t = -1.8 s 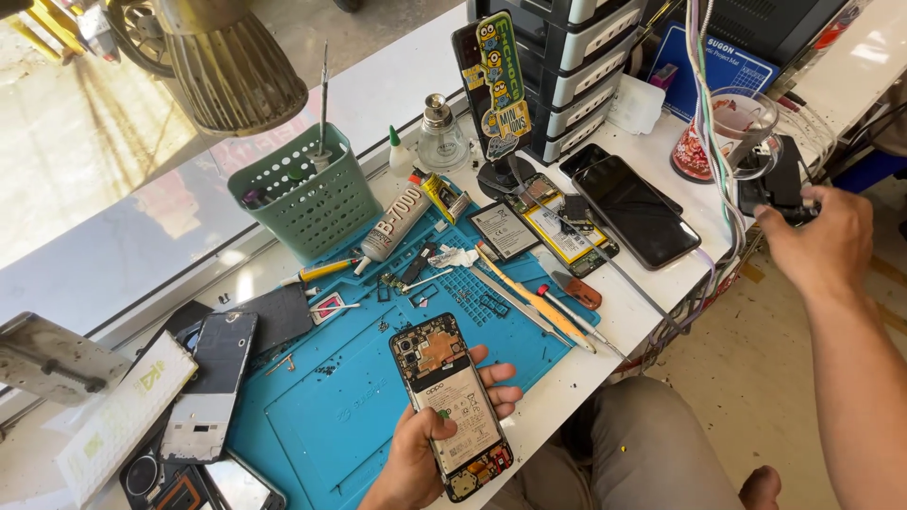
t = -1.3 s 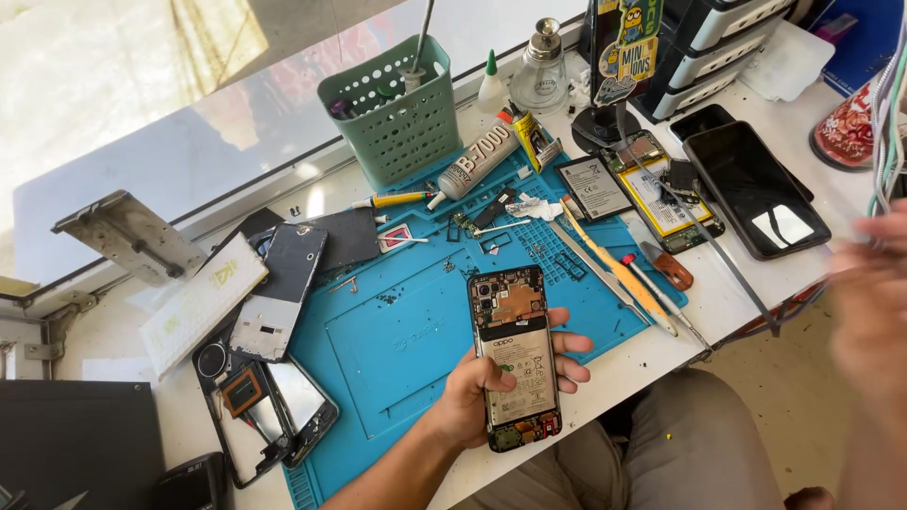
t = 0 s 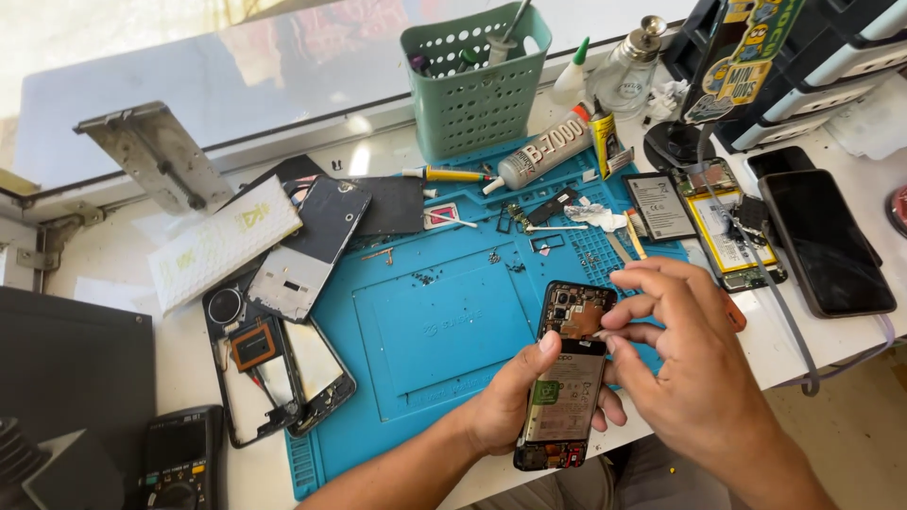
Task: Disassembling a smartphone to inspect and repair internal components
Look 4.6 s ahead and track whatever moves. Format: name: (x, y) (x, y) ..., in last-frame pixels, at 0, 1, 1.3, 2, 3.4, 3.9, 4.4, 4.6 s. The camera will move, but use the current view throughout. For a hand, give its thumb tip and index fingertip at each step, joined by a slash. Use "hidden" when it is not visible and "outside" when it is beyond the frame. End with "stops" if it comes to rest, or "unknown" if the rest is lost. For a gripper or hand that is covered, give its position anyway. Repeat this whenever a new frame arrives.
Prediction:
left hand: (552, 334)/(625, 347) (546, 329)/(627, 352) (538, 324)/(606, 349) (532, 328)/(575, 326) unknown
right hand: (617, 338)/(614, 281) (625, 335)/(628, 281) (601, 340)/(617, 282) (622, 338)/(615, 283) (630, 337)/(615, 284) (628, 339)/(614, 287) (625, 336)/(625, 294) (654, 350)/(644, 324)

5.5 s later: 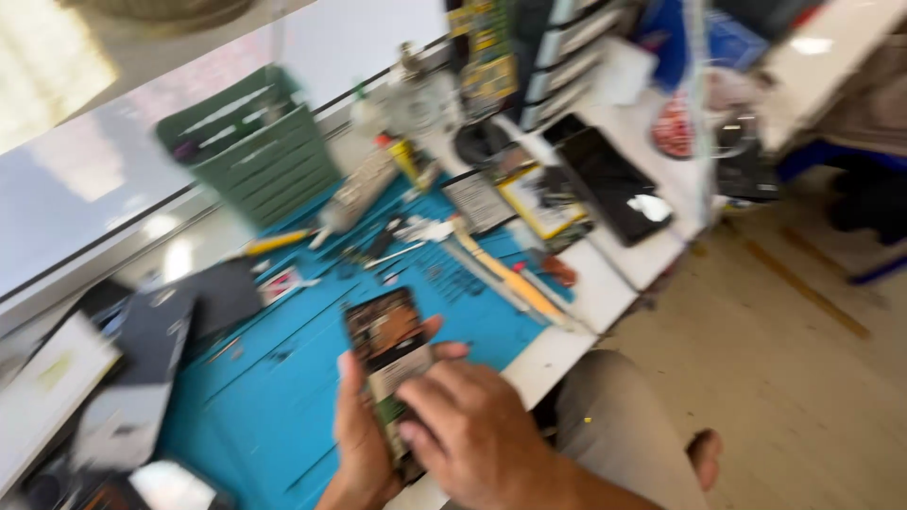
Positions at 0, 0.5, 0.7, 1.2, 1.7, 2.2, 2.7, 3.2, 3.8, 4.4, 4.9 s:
right hand: (405, 424)/(405, 397) (408, 405)/(413, 397) (403, 399)/(414, 397) (403, 405)/(411, 413) (401, 396)/(402, 391) (411, 390)/(402, 395) (415, 395)/(405, 400) (399, 406)/(389, 381) (400, 407)/(404, 395) (398, 408)/(409, 404) (399, 410)/(412, 416)

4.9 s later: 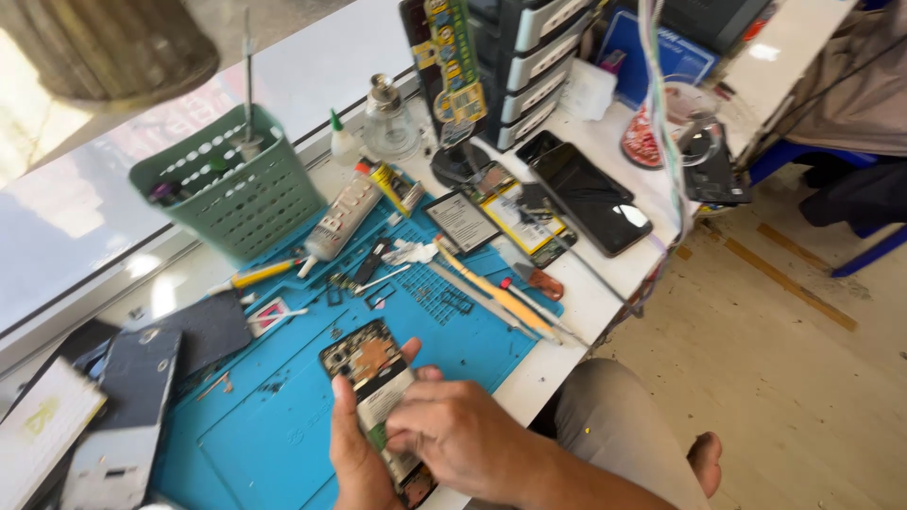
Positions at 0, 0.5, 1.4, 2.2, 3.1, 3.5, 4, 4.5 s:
opened Oppo smartphone: (377, 411) (390, 411) (397, 416) (400, 415) (404, 417) stops
left hand: (333, 381)/(415, 350) (325, 389)/(416, 350) (335, 387)/(425, 352) (322, 397)/(430, 353) (326, 396)/(434, 356) (325, 399)/(431, 352) (368, 396)/(446, 385) (374, 397)/(444, 379)
right hand: (386, 439)/(399, 445) (391, 446)/(375, 414) (405, 427)/(412, 427) (402, 441)/(407, 424) (404, 433)/(420, 438) (410, 430)/(423, 434) (410, 435)/(420, 434) (412, 440)/(416, 428)

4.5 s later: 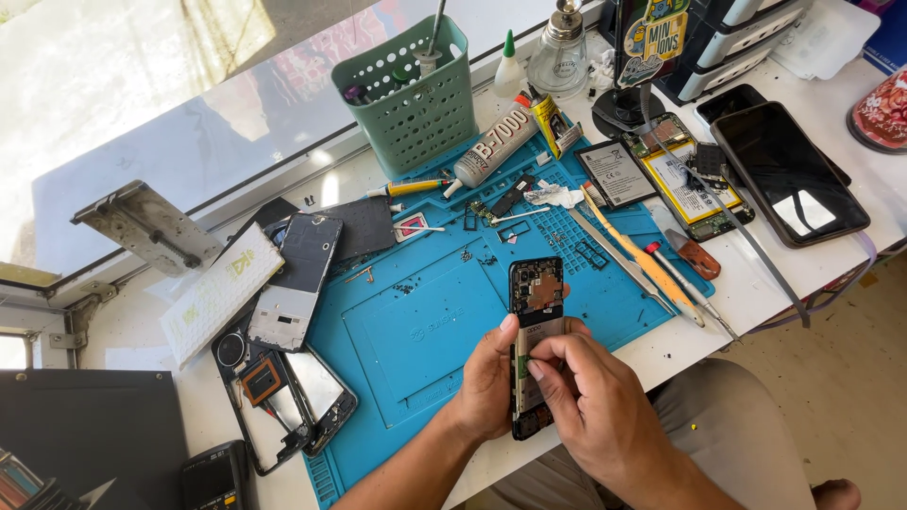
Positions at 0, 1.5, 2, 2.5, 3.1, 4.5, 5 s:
left hand: (511, 316)/(578, 321) (499, 312)/(569, 296) (514, 314)/(575, 298) (515, 323)/(578, 310) (499, 316)/(563, 291) (499, 313)/(564, 291) (496, 310)/(571, 303)
right hand: (537, 366)/(539, 358) (520, 374)/(548, 386) (522, 369)/(565, 396) (530, 386)/(557, 411) (518, 383)/(547, 386) (517, 371)/(531, 370) (515, 371)/(522, 374)

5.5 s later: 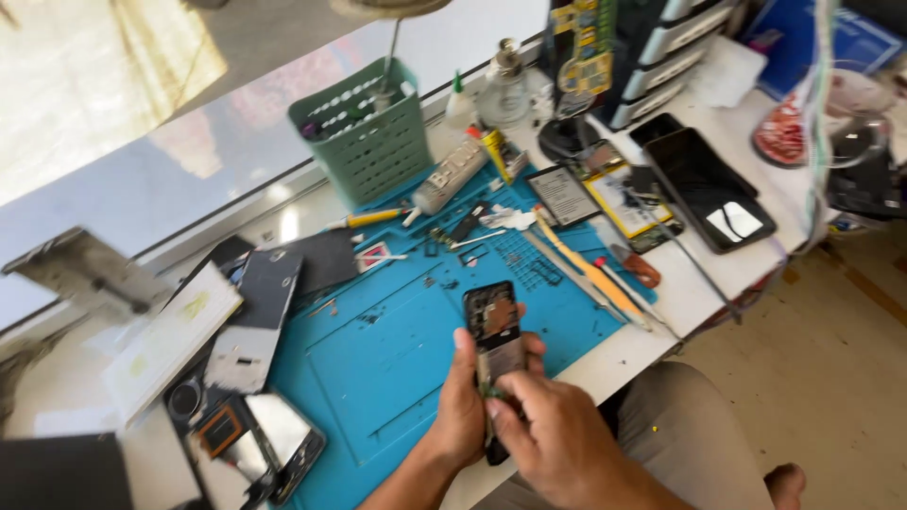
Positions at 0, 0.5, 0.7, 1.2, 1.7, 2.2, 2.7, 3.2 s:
opened Oppo smartphone: (499, 368) (486, 363) (485, 366) (489, 371) (488, 370) (481, 369) (477, 370) (485, 368)
left hand: (456, 333)/(523, 313) (443, 334)/(505, 305) (442, 337)/(504, 305) (455, 345)/(511, 306) (442, 336)/(508, 308) (434, 336)/(506, 308) (473, 358)/(496, 302) (491, 366)/(496, 299)
right hand: (492, 406)/(505, 411) (483, 404)/(492, 399) (481, 403)/(495, 390) (482, 379)/(483, 393) (478, 402)/(473, 372) (481, 409)/(486, 380) (475, 406)/(489, 406) (546, 438)/(524, 401)

